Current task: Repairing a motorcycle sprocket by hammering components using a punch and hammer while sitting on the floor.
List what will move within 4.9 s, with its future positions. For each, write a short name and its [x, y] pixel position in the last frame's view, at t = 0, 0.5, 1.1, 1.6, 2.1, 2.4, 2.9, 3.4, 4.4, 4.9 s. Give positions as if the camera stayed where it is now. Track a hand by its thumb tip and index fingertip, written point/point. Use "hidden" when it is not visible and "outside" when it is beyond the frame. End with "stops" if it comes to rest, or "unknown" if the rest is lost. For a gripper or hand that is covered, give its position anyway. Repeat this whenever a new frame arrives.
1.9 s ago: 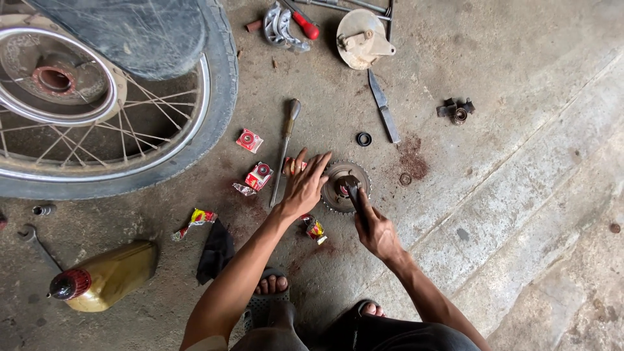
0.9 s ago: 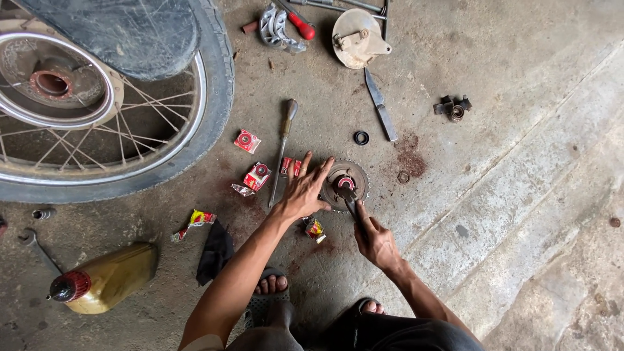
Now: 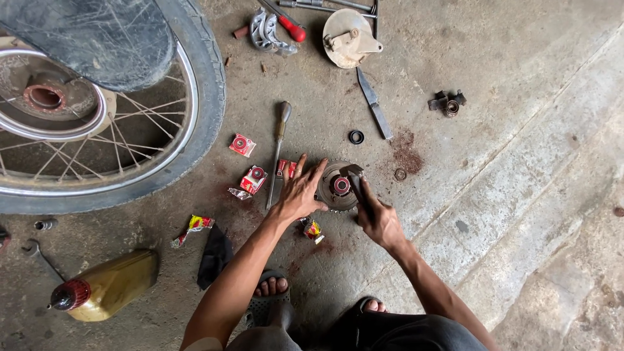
hammer: [359, 190] [363, 201] [360, 211] [355, 192] [373, 197] [368, 208] [376, 200] [368, 200] [357, 191] [361, 208]
metal socket punch: hidden hidden hidden hidden hidden hidden [243, 264] [211, 273] [207, 258] [204, 250]
black rag: [215, 256] [215, 256] [215, 256] [215, 256] [215, 256] [215, 256] [215, 256] [213, 261] [255, 215] [252, 222]
left hand: [325, 211]/[324, 160] [325, 211]/[324, 161] [326, 211]/[324, 162] [327, 211]/[325, 161] [357, 242]/[359, 225] [364, 232]/[363, 226] [250, 269]/[248, 255] [227, 264]/[211, 266] [275, 237]/[263, 232] [219, 246]/[214, 242]
right hand: [354, 211]/[355, 178] [359, 221]/[368, 191] [358, 232]/[361, 207] [353, 211]/[350, 179] [366, 218]/[372, 188] [365, 227]/[367, 201] [375, 221]/[379, 192] [364, 216]/[368, 187] [355, 211]/[354, 178] [364, 225]/[367, 202]

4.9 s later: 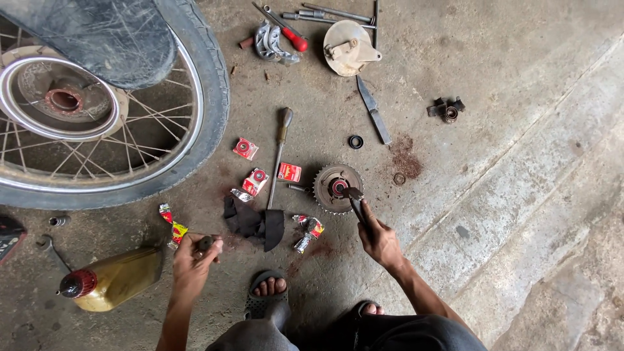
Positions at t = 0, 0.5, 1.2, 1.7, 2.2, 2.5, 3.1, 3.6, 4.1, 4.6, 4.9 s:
hammer: [358, 208] [353, 191] [356, 208] [369, 185] [373, 201] [371, 189] [360, 198] [367, 200] [370, 197] [365, 201] [376, 200]
metal socket punch: [205, 245] [231, 240] [248, 235] [309, 198] [339, 185] [339, 184] [336, 186] [338, 188] stops
left hand: [219, 241]/[214, 238] [240, 239]/[236, 232] [250, 236]/[250, 229] [316, 206]/[312, 191] [348, 189]/[340, 176] [348, 190]/[338, 173] [347, 190]/[338, 176] [344, 192]/[338, 182] [342, 200]/[340, 180] [344, 199]/[341, 180] [341, 193]/[340, 180]
right hand: [361, 225]/[364, 201] [353, 204]/[351, 179] [360, 227]/[366, 205] [359, 205]/[366, 178] [370, 221]/[376, 198] [366, 212]/[375, 183] [359, 221]/[362, 192] [360, 220]/[366, 193] [365, 219]/[372, 191] [361, 222]/[364, 190] [369, 222]/[376, 200]

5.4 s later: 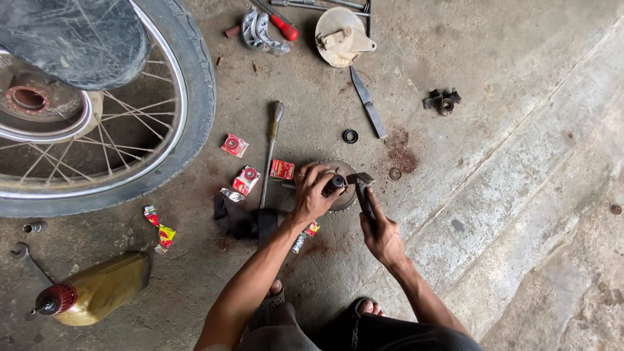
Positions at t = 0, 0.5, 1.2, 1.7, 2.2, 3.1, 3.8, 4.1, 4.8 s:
hammer: [365, 197] [352, 194] [354, 208] [359, 203] [368, 210] [367, 198] [354, 203] [353, 204] [378, 201]
right hand: [361, 218]/[365, 187] [353, 217]/[351, 187] [354, 219]/[351, 190] [357, 221]/[357, 194] [361, 225]/[364, 192] [361, 218]/[369, 190] [353, 219]/[347, 191] [356, 219]/[353, 193] [365, 219]/[374, 200]

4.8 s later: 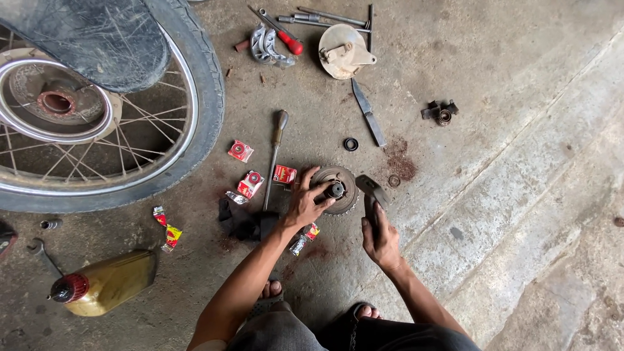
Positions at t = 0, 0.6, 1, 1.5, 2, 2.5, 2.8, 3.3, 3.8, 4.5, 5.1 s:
hammer: [371, 203] [369, 200] [361, 202] [379, 246] [372, 250] [372, 250] [372, 250] [372, 250] [372, 250] [372, 250] [378, 246]
metal socket punch: [334, 190] [336, 189] [335, 188] [206, 200] [194, 208] stops
black rag: [245, 222] [245, 222] [245, 222] [245, 222] [245, 222] [241, 214] [242, 220] [248, 228] [225, 234] stops
black rubber seal ring: [350, 144] [350, 144] [350, 144] [350, 144] [350, 144] [349, 143] [345, 141] [261, 238] [333, 237] [340, 188] [339, 188]
left hand: [334, 200]/[333, 185] [342, 195]/[340, 181] [342, 195]/[340, 180] [219, 195]/[206, 192] [235, 229]/[222, 221] [260, 244]/[250, 234] [264, 237]/[252, 230] [239, 229]/[245, 234] [333, 250]/[331, 226] [335, 196]/[338, 181] [331, 193]/[334, 188]
right hand: [362, 223]/[371, 205] [366, 224]/[372, 198] [355, 220]/[363, 191] [379, 262]/[390, 243] [370, 192]/[371, 177] [346, 149]/[351, 138] [338, 145]/[346, 135] [259, 248]/[254, 231] [337, 231]/[331, 228] [359, 235]/[356, 235] [370, 253]/[375, 242]

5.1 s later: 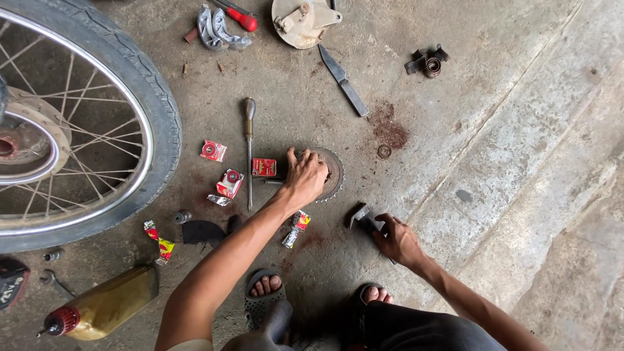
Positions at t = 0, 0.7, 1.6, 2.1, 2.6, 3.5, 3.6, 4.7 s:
hammer: [371, 228] [348, 195] [331, 197] [313, 194] [303, 202] [307, 199] [302, 199] [323, 202]
left hand: [317, 178]/[319, 172] [318, 184]/[317, 149] [318, 184]/[313, 156] [318, 184]/[302, 151] [318, 185]/[298, 149] [315, 186]/[294, 150] [313, 187]/[284, 149] [313, 208]/[285, 157]
right hand: [367, 234]/[372, 221] [349, 215]/[352, 188] [335, 211]/[334, 180] [324, 209]/[324, 180] [319, 214]/[312, 185] [324, 211]/[316, 184] [321, 210]/[312, 181] [335, 216]/[332, 190]

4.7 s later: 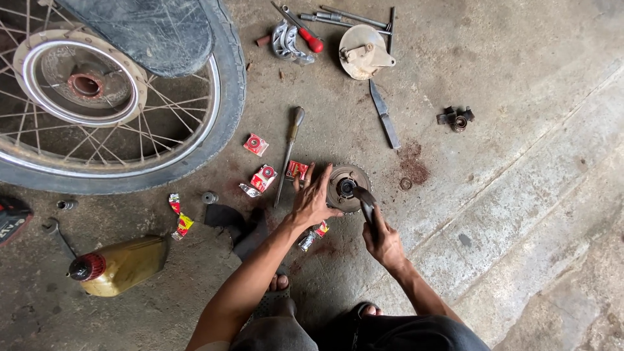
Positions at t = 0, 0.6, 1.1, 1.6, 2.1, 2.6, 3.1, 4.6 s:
hammer: [369, 210] [367, 196] [360, 201] [364, 209] [365, 199] [365, 198] [371, 202] [360, 239]
black rag: [237, 227] [237, 227] [237, 227] [237, 227] [237, 227] [237, 227] [237, 227] [221, 215]
left hand: [341, 217]/[328, 165] [341, 217]/[329, 166] [342, 217]/[329, 168] [341, 217]/[329, 168] [341, 216]/[330, 167] [341, 217]/[330, 168] [341, 216]/[330, 168] [261, 209]/[244, 196]
right hand: [365, 228]/[369, 204] [364, 216]/[367, 191] [355, 219]/[358, 189] [358, 226]/[362, 198] [362, 215]/[367, 189] [358, 213]/[360, 184] [367, 219]/[370, 192] [365, 254]/[368, 229]

